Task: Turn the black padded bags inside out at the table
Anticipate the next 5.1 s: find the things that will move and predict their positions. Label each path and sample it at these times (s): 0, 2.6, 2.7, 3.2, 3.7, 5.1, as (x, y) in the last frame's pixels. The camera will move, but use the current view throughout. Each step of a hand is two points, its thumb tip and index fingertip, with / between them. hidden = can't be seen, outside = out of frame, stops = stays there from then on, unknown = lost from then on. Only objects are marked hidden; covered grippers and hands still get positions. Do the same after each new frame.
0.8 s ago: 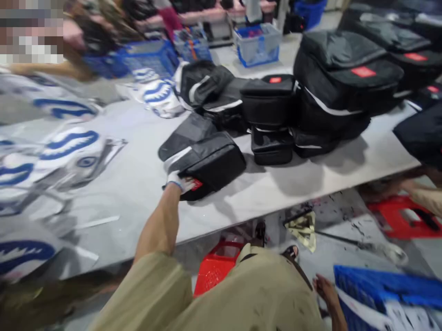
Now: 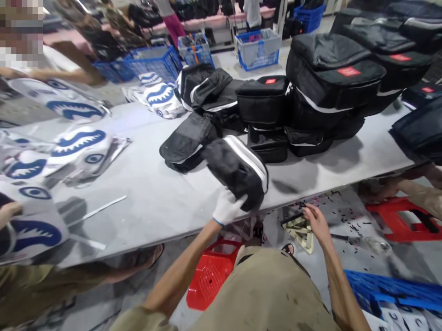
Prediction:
black padded bag with white New York panel: (237, 172) (295, 205) (294, 212) (296, 212) (322, 237) (355, 240)
left hand: (246, 193)/(246, 196) (287, 211)/(295, 188) (287, 219)/(297, 191) (280, 205)/(283, 184) (314, 218)/(334, 203) (378, 223)/(352, 219)
right hand: (306, 208)/(304, 205) (305, 202)/(309, 179) (301, 203)/(299, 189) (309, 197)/(294, 189) (366, 250)/(355, 235) (416, 241)/(393, 245)

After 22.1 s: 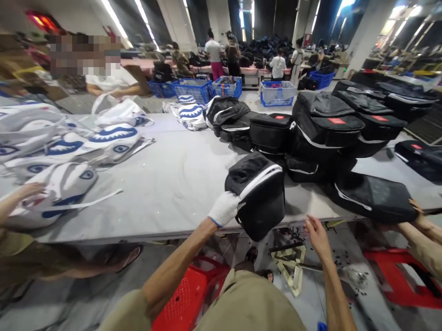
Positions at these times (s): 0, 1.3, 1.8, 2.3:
black padded bag with white New York panel: (258, 195) (273, 198) (276, 184) (289, 229)
left hand: (244, 203)/(242, 206) (259, 235)/(265, 230) unknown
right hand: (306, 220)/(305, 217) (287, 169)/(294, 163) (278, 193)/(279, 174) (313, 239)/(314, 231)

